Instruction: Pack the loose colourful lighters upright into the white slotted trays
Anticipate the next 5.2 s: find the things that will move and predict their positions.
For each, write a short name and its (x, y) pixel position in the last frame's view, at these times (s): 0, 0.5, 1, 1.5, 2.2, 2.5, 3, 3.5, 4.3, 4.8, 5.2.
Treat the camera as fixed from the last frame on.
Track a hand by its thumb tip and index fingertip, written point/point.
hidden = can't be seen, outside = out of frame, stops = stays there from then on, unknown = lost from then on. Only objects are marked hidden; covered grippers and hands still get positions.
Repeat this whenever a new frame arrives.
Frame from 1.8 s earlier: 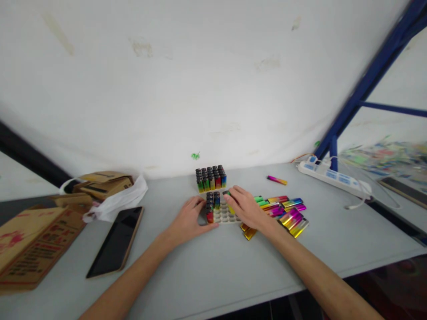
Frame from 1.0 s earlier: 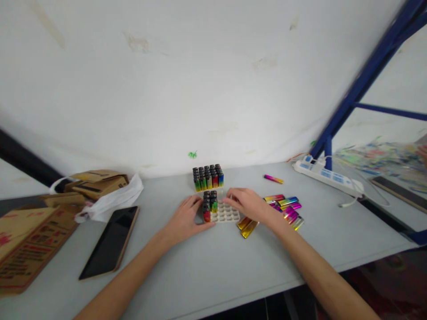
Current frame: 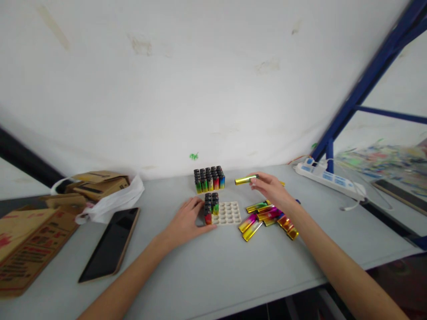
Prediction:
green and gold lighter: (245, 180) (235, 189) (235, 198) (236, 195) (236, 194) (224, 212) (217, 212) stops
silver and gold lighter: (252, 231) (252, 231) (252, 231) (252, 231) (252, 231) (252, 231) (252, 231) (251, 232) (236, 188) (232, 194) (236, 199)
right hand: (250, 180)/(247, 179) (232, 183)/(229, 189) (225, 195)/(235, 205) (225, 192)/(236, 203) (227, 192)/(232, 201) (220, 203)/(228, 213) (213, 213)/(221, 214) (250, 226)/(247, 223) (233, 184)/(236, 190) (228, 184)/(229, 198) (232, 191)/(238, 205)

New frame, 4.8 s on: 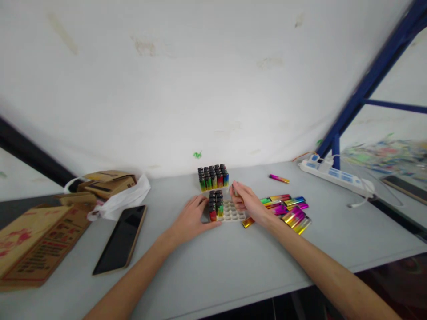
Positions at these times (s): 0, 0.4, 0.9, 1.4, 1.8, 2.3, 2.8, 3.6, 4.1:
silver and gold lighter: (236, 191) (240, 196) (238, 196) (231, 199) (223, 212) (219, 213) stops
pink and gold lighter: (279, 179) (279, 179) (279, 179) (279, 179) (279, 179) (279, 179) (278, 177) (242, 186) (239, 192)
right hand: (232, 181)/(233, 195) (236, 189)/(242, 202) (236, 189)/(242, 202) (225, 195)/(229, 201) (219, 208)/(231, 210) (214, 215)/(227, 212) (271, 177)/(268, 177) (236, 171)/(237, 188) (236, 181)/(241, 196)

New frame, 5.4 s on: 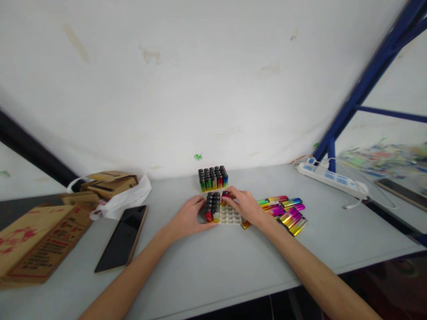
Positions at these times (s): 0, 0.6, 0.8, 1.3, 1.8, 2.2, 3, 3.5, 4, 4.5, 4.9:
pink and gold lighter: hidden hidden (282, 209) (270, 190) (240, 184) (241, 194) (239, 193) (229, 206) (224, 203) stops
right hand: (222, 198)/(222, 196) (263, 200)/(261, 200) (273, 210)/(272, 209) (275, 186)/(270, 186) (235, 176)/(237, 185) (232, 191)/(239, 202) (230, 189)/(235, 199) (226, 200)/(234, 209) (222, 205)/(228, 205) (277, 201)/(271, 194) (289, 203)/(284, 201)

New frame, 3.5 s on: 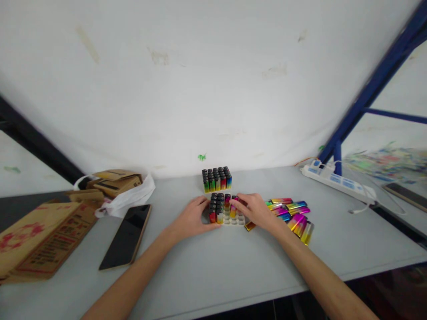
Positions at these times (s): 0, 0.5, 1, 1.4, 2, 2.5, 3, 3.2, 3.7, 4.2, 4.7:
blue and gold lighter: (297, 205) (297, 205) (296, 205) (295, 204) (265, 182) (244, 196) (246, 197) (246, 197) (244, 195) (231, 207) (228, 208)
right hand: (230, 201)/(238, 211) (225, 206)/(232, 206) (281, 204)/(275, 196) (294, 206)/(288, 204) (262, 175)/(258, 182) (234, 191)/(244, 203) (236, 193)/(244, 205) (237, 194)/(245, 205) (236, 192)/(239, 200) (229, 205)/(234, 211) (248, 206)/(249, 209)

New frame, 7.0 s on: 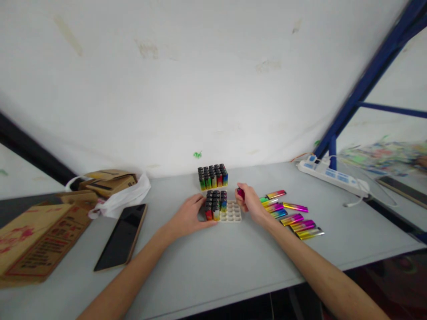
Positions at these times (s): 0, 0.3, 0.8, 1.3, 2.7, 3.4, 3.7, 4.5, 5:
pink and gold lighter: (241, 194) (241, 194) (233, 201) (225, 210) stops
silver and gold lighter: (274, 207) (274, 207) hidden hidden (255, 178) (249, 189) (252, 188) (245, 194) (245, 194)
left hand: (216, 222)/(212, 204) (216, 222)/(211, 204) (217, 223)/(212, 206) (216, 223)/(211, 207) (189, 200)/(186, 188) (150, 209)/(147, 204) (177, 191)/(177, 187) (189, 200)/(191, 195) (195, 201)/(197, 196)
right hand: (237, 184)/(242, 198) (237, 185)/(241, 199) (231, 193)/(232, 197) (224, 209)/(228, 209) (254, 181)/(251, 177) (245, 179)/(241, 191) (246, 181)/(242, 192) (241, 188)/(246, 202) (241, 187)/(246, 200)

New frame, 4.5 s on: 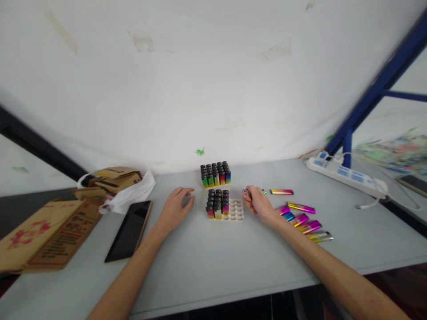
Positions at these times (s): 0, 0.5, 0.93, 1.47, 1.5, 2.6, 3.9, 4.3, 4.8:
silver and gold lighter: (248, 194) (247, 193) (244, 197) (228, 213) (227, 213) stops
red and gold lighter: (282, 192) (282, 192) (282, 192) (282, 192) (282, 192) (282, 190) (242, 192) (244, 196) (243, 196)
left hand: (193, 197)/(195, 192) (198, 199)/(201, 194) (202, 210)/(207, 192) (215, 218)/(212, 198) (215, 219)/(212, 198) (216, 216)/(211, 194) stops
right hand: (244, 187)/(250, 201) (244, 186)/(249, 200) (241, 188)/(237, 193) (228, 213)/(231, 212) (227, 214)/(230, 213) (284, 193)/(279, 190) (236, 180)/(239, 198) (239, 188)/(245, 202) (238, 185)/(242, 201)

